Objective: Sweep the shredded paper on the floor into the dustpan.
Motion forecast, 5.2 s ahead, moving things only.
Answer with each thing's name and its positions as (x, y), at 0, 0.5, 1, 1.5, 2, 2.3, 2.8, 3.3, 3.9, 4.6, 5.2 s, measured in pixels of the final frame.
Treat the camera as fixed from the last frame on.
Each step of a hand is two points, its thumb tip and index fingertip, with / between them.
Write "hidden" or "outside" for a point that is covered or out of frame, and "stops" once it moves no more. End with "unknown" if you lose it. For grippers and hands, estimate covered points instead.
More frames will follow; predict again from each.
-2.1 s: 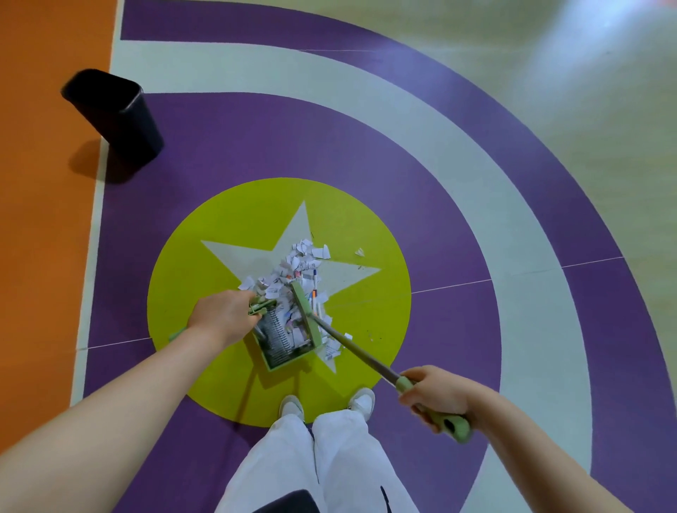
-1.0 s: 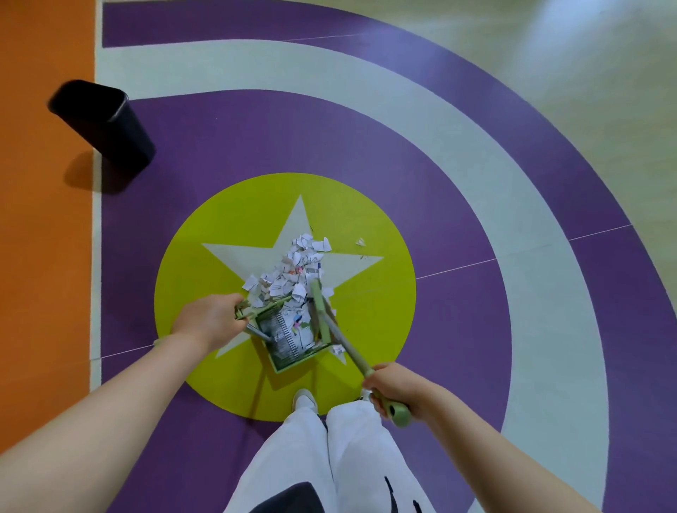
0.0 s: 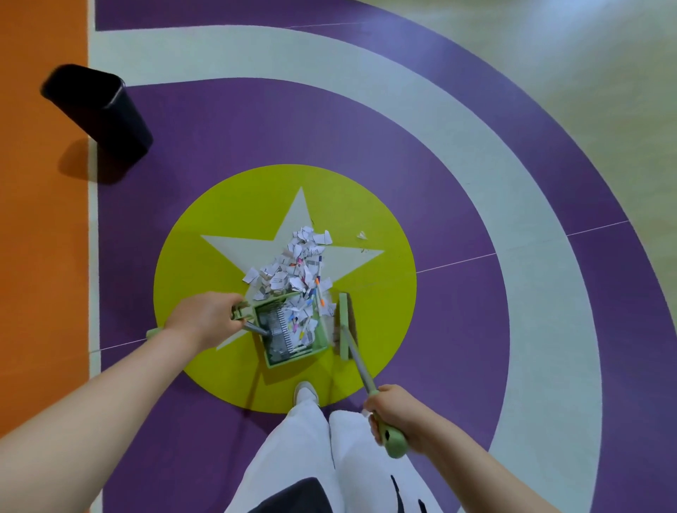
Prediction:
green broom with metal handle: (361, 367) (361, 348) (391, 295) (356, 245) (367, 309) (380, 308) (366, 267) (381, 320) (373, 342) (370, 354) (392, 400)
green long-handled dustpan: (284, 331) (282, 330) (283, 330) (291, 333) (295, 336) (300, 336) (301, 340) (302, 342) (288, 355) (293, 363) (301, 388)
pile of shredded white paper: (295, 275) (292, 274) (296, 270) (296, 270) (289, 293) (295, 294) (298, 302) (295, 308) (286, 319) (296, 325) (305, 359)
left hand: (247, 315)/(245, 302) (246, 313)/(243, 301) (246, 327)/(244, 314) (266, 344)/(258, 329) (259, 340)/(247, 326) (259, 340)/(248, 328) (261, 344)/(250, 333) (261, 342)/(251, 331) (256, 356)/(256, 338) (268, 365)/(261, 340) (278, 383)/(268, 360)
right hand: (370, 411)/(367, 406) (397, 400)/(392, 398) (425, 337)/(421, 337) (382, 272)/(379, 276) (417, 329)/(407, 327) (442, 320)/(428, 311) (416, 285)/(400, 278) (427, 337)/(405, 325) (435, 367)/(411, 350) (402, 393)/(400, 394) (447, 450)/(438, 437)

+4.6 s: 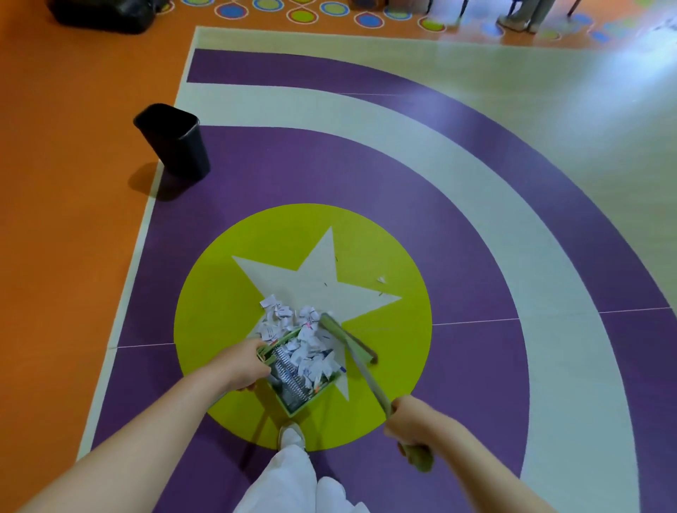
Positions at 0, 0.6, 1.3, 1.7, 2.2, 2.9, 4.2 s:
green broom with metal handle: (369, 381) (384, 431) (407, 440) (371, 419) (308, 409) (237, 363) (221, 312)
green long-handled dustpan: (293, 376) (296, 402) (261, 451) (201, 461) (126, 423) (119, 373) (113, 355)
pile of shredded white paper: (303, 336) (305, 367) (275, 345) (275, 345) (275, 345) (138, 338) (160, 325)
left hand: (270, 372)/(267, 348) (275, 390)/(270, 368) (182, 490)/(178, 465) (108, 500)/(104, 477) (52, 430)/(56, 405) (77, 340)/(84, 324) (68, 327)/(70, 319)
right hand: (396, 426)/(394, 428) (435, 494)/(427, 482) (450, 504)/(443, 498) (406, 466)/(407, 468) (318, 446)/(317, 449) (254, 410)/(252, 409) (261, 341)/(260, 333)

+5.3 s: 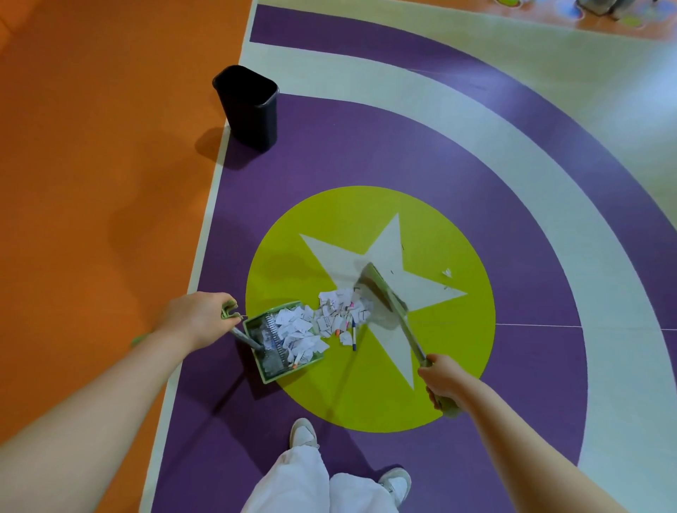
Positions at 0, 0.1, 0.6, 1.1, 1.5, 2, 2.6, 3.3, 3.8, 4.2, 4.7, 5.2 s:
green broom with metal handle: (410, 336) (399, 350) (380, 361) (358, 388) (390, 377) (390, 333) (335, 298) (394, 326) (420, 362) (404, 385) (323, 373) (296, 360)
green long-handled dustpan: (275, 345) (276, 343) (275, 343) (275, 344) (276, 345) (274, 345) (270, 342) (271, 343) (274, 347) (279, 351) (253, 339) (242, 335)
pile of shredded white paper: (319, 323) (319, 323) (313, 325) (297, 340) (301, 337) (301, 337) (301, 337) (301, 337) (301, 337) (301, 337) (301, 337) (273, 330)
right hand: (426, 370)/(421, 372) (413, 384)/(409, 385) (402, 406)/(395, 394) (405, 440)/(387, 426) (452, 438)/(431, 402) (442, 376)/(425, 355) (395, 323)/(377, 313) (457, 366)/(435, 353) (466, 408)/(462, 413) (408, 440)/(412, 436) (320, 428)/(320, 424) (308, 431)/(306, 419)

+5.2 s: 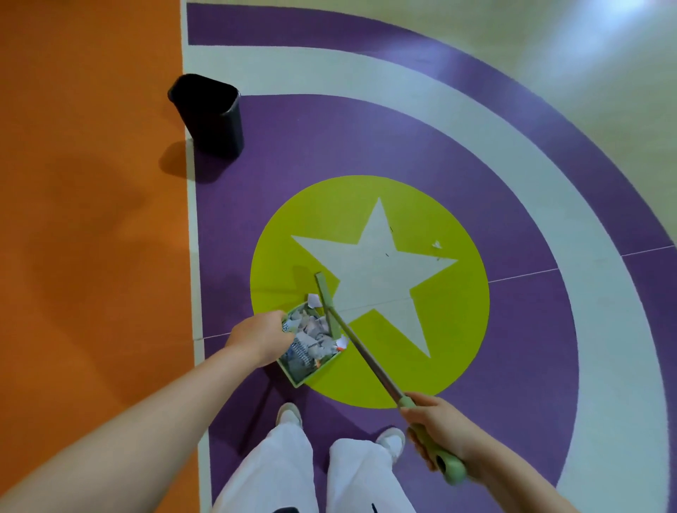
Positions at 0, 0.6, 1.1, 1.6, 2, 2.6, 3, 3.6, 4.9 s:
green broom with metal handle: (368, 358) (358, 319) (382, 373) (407, 361) (370, 390) (461, 342) (530, 264) (504, 237) (444, 218)
green long-handled dustpan: (301, 347) (303, 347) (306, 350) (306, 353) (306, 354) (322, 342) (377, 270) (413, 211) (360, 216)
pile of shredded white paper: (313, 335) (317, 332) (315, 340) (320, 337) (314, 346) (329, 326) (376, 263) (401, 207) (345, 209)
left hand: (290, 330)/(283, 322) (292, 326)/(287, 311) (292, 327)/(286, 318) (290, 328)/(285, 322) (288, 332)/(297, 322) (285, 317)/(282, 319) (325, 284)/(324, 282) (371, 238)/(371, 238) (319, 255)/(319, 258)
right hand: (402, 417)/(392, 407) (402, 363)/(389, 344) (435, 418)/(422, 417) (443, 416)/(431, 398) (401, 442)/(397, 432) (498, 393)/(488, 384) (548, 298)/(543, 300) (512, 261)/(510, 265) (467, 241)/(462, 249)

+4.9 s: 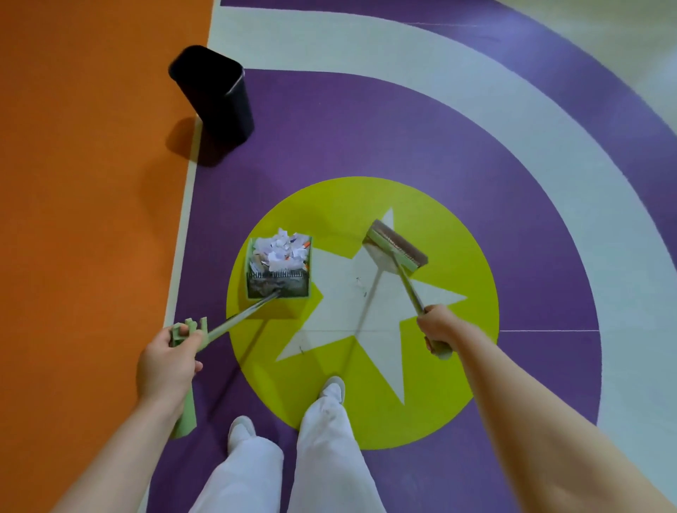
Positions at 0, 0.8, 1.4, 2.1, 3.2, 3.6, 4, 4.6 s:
green broom with metal handle: (407, 283) (306, 407) (187, 410) (295, 420) (374, 431) (380, 440) (314, 450) (378, 428)
green long-handled dustpan: (277, 277) (159, 303) (91, 309) (136, 323) (228, 351) (214, 363) (193, 368) (211, 379)
pile of shredded white paper: (281, 253) (179, 269) (117, 273) (158, 292) (236, 319) (221, 331) (199, 336) (218, 348)
left hand: (198, 329)/(198, 332) (65, 337)/(68, 337) outside (31, 341)/(34, 339) (133, 381)/(132, 380) (115, 402)/(118, 398) (101, 409)/(101, 411) (116, 413)/(117, 411)
right hand: (427, 323)/(422, 328) (340, 478)/(340, 447) (207, 459)/(227, 452) (330, 481)/(334, 472) (430, 471)/(427, 465) (436, 485)/(431, 476) (366, 487)/(363, 482) (441, 471)/(435, 466)

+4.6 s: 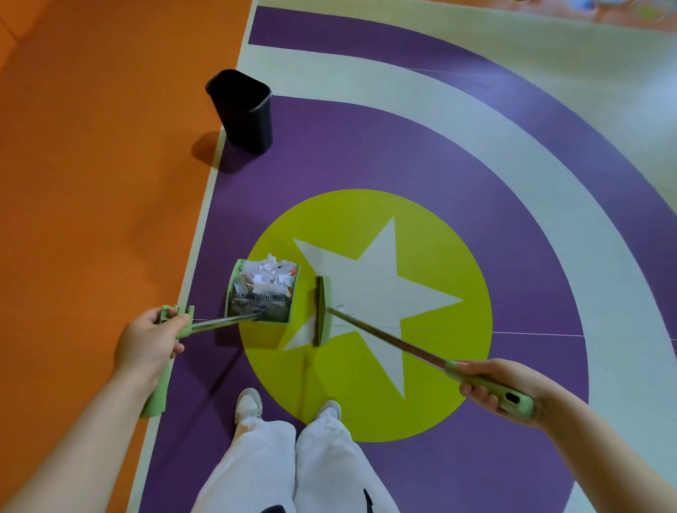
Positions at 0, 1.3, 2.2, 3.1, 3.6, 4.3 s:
green broom with metal handle: (400, 343) (374, 359) (325, 362) (297, 364) (315, 382) (287, 385)
green long-handled dustpan: (260, 299) (250, 340) (231, 338) (226, 334) (218, 336) (219, 348)
pile of shredded white paper: (267, 276) (274, 331) (254, 333) stops
left hand: (185, 313)/(184, 314) (200, 321)/(215, 302) (208, 323)/(215, 309) (205, 321)/(203, 321) (199, 323)/(190, 322) (196, 329)/(207, 314)
right hand: (454, 369)/(448, 370) (391, 408)/(388, 419) (347, 408)/(343, 424) (321, 423)/(319, 424) (349, 438)/(342, 442) (320, 454)/(318, 445)

